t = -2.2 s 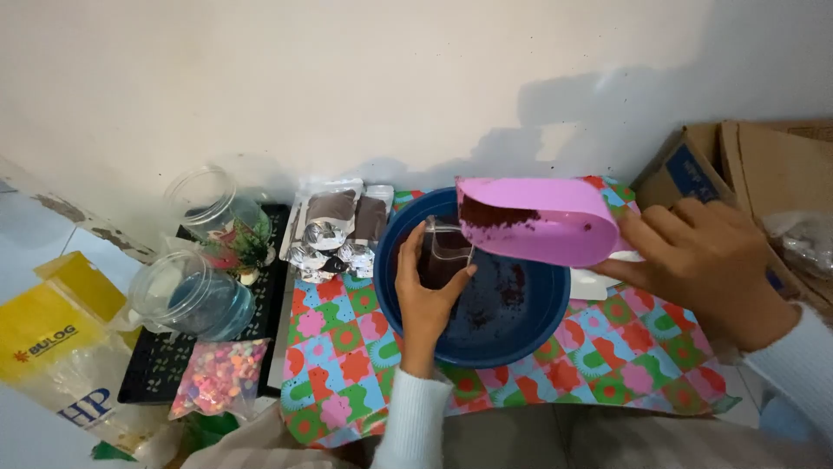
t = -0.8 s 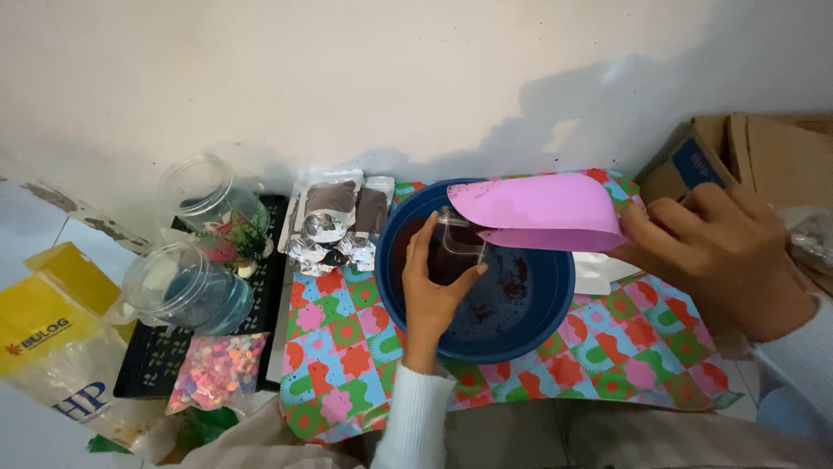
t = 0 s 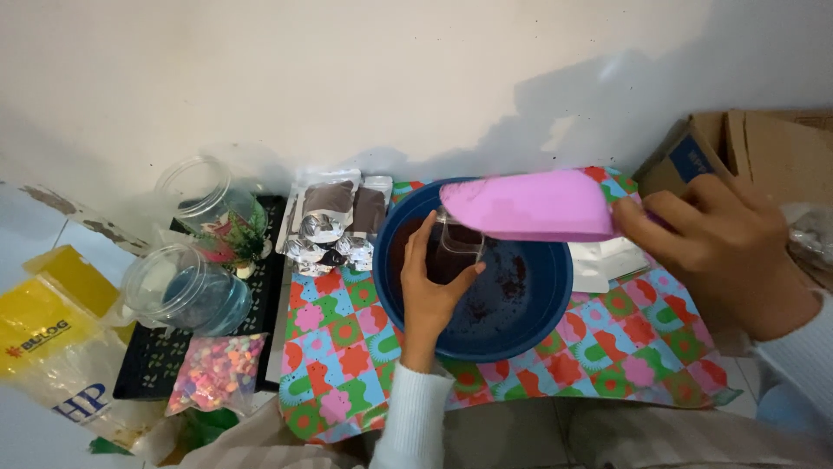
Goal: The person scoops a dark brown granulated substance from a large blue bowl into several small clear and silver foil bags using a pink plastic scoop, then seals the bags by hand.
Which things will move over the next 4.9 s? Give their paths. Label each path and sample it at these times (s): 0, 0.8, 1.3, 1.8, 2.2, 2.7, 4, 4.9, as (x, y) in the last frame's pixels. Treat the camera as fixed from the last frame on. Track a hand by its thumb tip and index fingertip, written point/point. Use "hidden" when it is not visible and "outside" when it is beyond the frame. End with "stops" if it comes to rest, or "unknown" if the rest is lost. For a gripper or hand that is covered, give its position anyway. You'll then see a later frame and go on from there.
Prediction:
pink plastic scoop: (544, 207) (549, 204) (536, 208) (535, 206) (529, 221) (563, 216) (474, 244) (480, 247)
open clear pouch of brown powder: (453, 249) (453, 247) (455, 251) (455, 254) (450, 263) (434, 244) (412, 246) (399, 244)
left hand: (479, 264)/(434, 212) (478, 263)/(434, 212) (480, 262)/(435, 212) (480, 264)/(434, 213) (481, 262)/(437, 216) (452, 251)/(412, 214) (440, 250)/(384, 221) (429, 244)/(373, 225)
right hand: (635, 198)/(629, 210) (590, 243)/(635, 208) (587, 252)/(628, 220) (582, 236)/(630, 219) (599, 207)/(620, 224) (600, 242)/(633, 218) (484, 256)/(509, 257) (501, 269)/(518, 261)

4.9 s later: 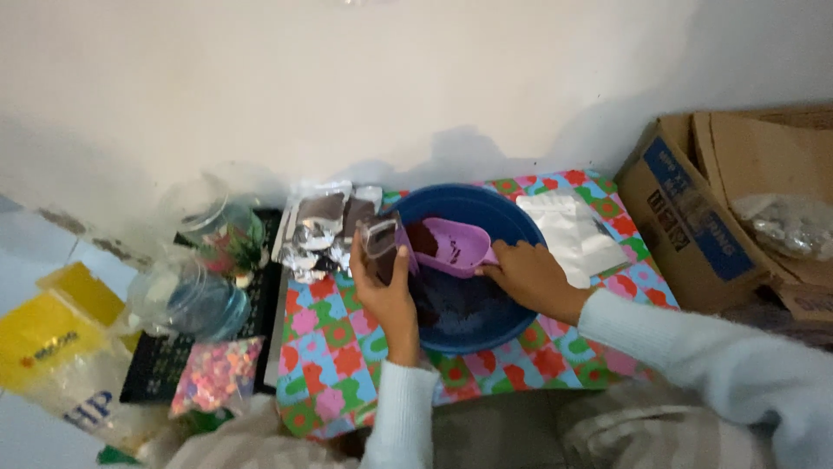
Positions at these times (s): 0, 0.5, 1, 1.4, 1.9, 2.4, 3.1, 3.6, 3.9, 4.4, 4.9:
pink plastic scoop: (459, 249) (489, 242) (493, 241) (505, 227) (521, 230) (496, 235) (501, 241) (502, 239) (497, 244) (494, 236) (529, 200)
open clear pouch of brown powder: (380, 248) (408, 249) (403, 262) (413, 264) (404, 242) (400, 247) (401, 246) (406, 246) stops
left hand: (407, 245)/(356, 231) (441, 254)/(383, 230) (430, 263)/(381, 242) (445, 266)/(391, 241) (430, 246)/(377, 223) (428, 251)/(370, 230) (430, 247)/(374, 228) (435, 251)/(378, 228) (437, 250)/(379, 227) (438, 251)/(381, 228) (435, 255)/(389, 224)
right hand: (480, 268)/(497, 261) (503, 274)/(521, 259) (500, 272)/(510, 260) (524, 251)/(532, 252) (543, 263)/(562, 259) (505, 262)/(531, 259) (521, 268)/(554, 269) (520, 266)/(553, 271) (504, 270)/(539, 267) (508, 262)/(538, 264) (564, 252)/(585, 211)

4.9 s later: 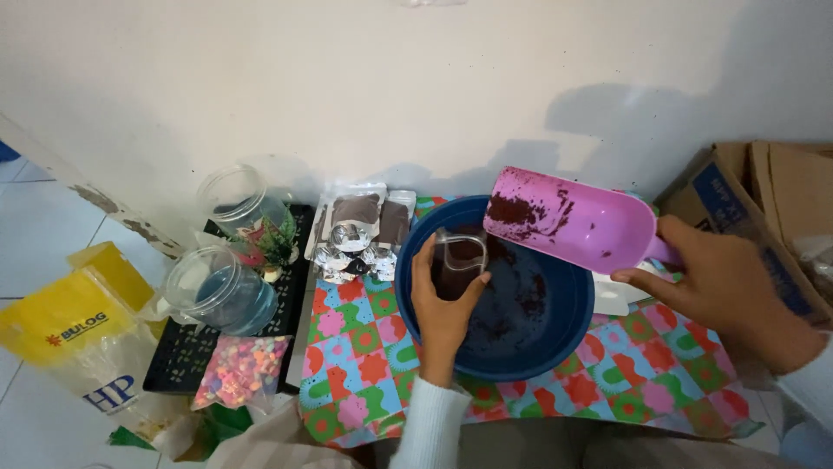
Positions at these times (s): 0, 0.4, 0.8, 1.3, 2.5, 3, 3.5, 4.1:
pink plastic scoop: (583, 223) (584, 239) (570, 245) (562, 257) (502, 259) (547, 256) (549, 256) (558, 256)
open clear pouch of brown powder: (458, 262) (472, 266) (472, 273) (464, 286) (449, 260) (447, 261) (450, 262) (455, 260)
left hand: (483, 272)/(436, 234) (497, 280)/(452, 231) (501, 283)/(457, 231) (500, 282)/(462, 235) (477, 268)/(425, 236) stops
right hand: (619, 281)/(643, 240) (629, 298)/(658, 239) (631, 288)/(659, 258) (646, 242)/(665, 254) (509, 281)/(530, 277) (567, 284)/(589, 277) (573, 286)/(599, 289) (584, 287)/(611, 294)

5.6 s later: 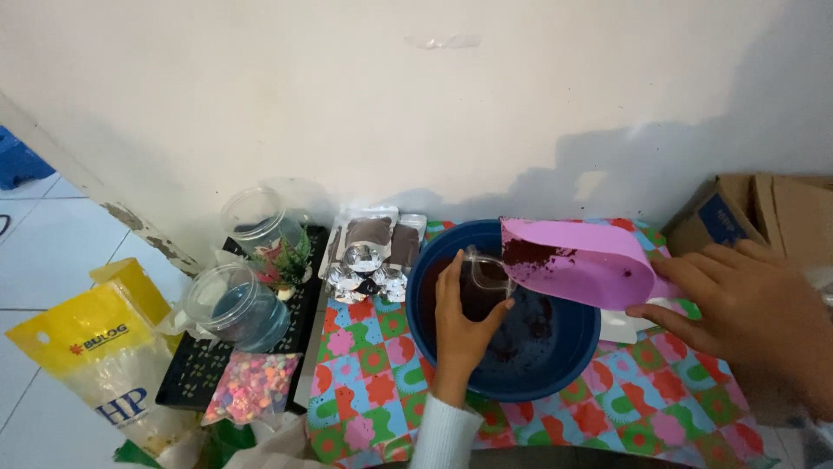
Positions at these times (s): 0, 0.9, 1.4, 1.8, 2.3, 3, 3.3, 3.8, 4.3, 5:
pink plastic scoop: (590, 263) (557, 237) (537, 280) (497, 284) (527, 267) (558, 287) stops
open clear pouch of brown powder: (484, 284) (480, 286) (451, 282) (439, 281) (441, 279) (448, 277) (453, 278) (458, 278) stops
left hand: (509, 298)/(461, 249) (515, 307)/(451, 253) (482, 289)/(423, 259) (473, 279)/(413, 257) (476, 282)/(416, 258) (476, 282)/(422, 255) (487, 281)/(426, 253) (493, 286)/(431, 253) stops
right hand: (643, 312)/(660, 265) (619, 278)/(629, 232) (557, 312)/(580, 298) (520, 316)/(535, 298) (544, 297)/(560, 295) (587, 315)/(600, 329) (589, 313)/(611, 320) (589, 323)/(604, 320) stops

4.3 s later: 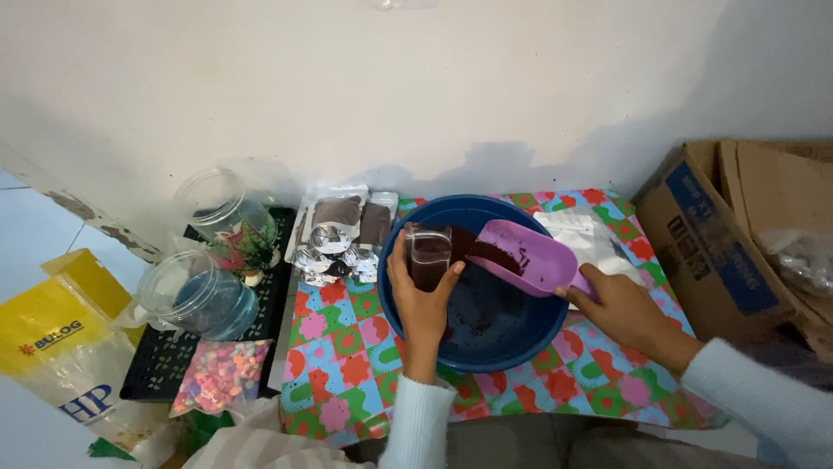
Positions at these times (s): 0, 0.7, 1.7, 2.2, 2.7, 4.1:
pink plastic scoop: (532, 259) (530, 261) (554, 222) (564, 221) (563, 222) (533, 219)
open clear pouch of brown powder: (428, 257) (430, 257) (436, 257) (449, 259) (454, 259) (457, 262)
left hand: (463, 263)/(399, 231) (463, 261)/(400, 229) (465, 266)/(409, 227) (479, 275)/(427, 224) (482, 276)/(433, 224) (486, 279)/(432, 227)
right hand: (557, 287)/(578, 293) (556, 291)/(573, 292) (598, 261)/(592, 235) (620, 263)/(622, 214) (622, 260)/(628, 213) (586, 247)/(602, 208)

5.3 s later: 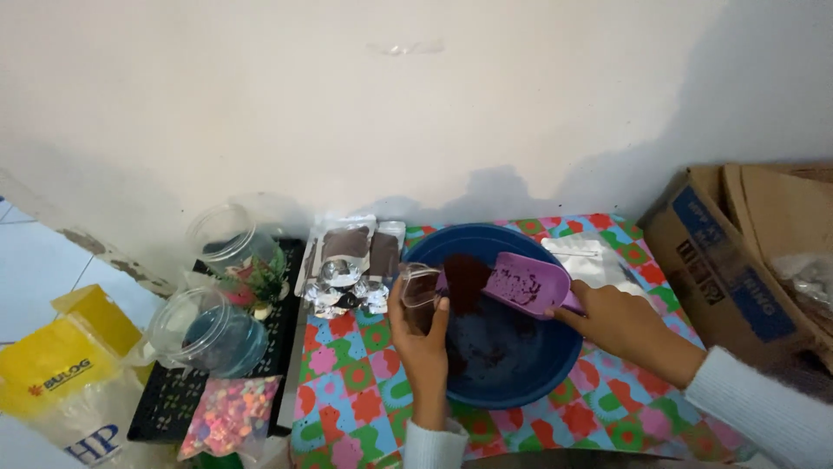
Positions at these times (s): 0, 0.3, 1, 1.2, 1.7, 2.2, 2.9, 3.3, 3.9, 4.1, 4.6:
pink plastic scoop: (534, 285) (531, 285) (530, 286) (529, 285) (522, 283) (531, 277) (501, 292) (519, 286) (523, 321) (509, 315) (483, 299)
right hand: (548, 311)/(571, 301) (544, 312)/(570, 296) (545, 310)/(565, 290) (542, 310)/(571, 305) (532, 311)/(559, 302) (556, 305)/(577, 292) (519, 315)/(542, 308) (554, 279)/(566, 318) (549, 340)/(568, 327) (533, 337)/(553, 325) (503, 322)/(524, 308)

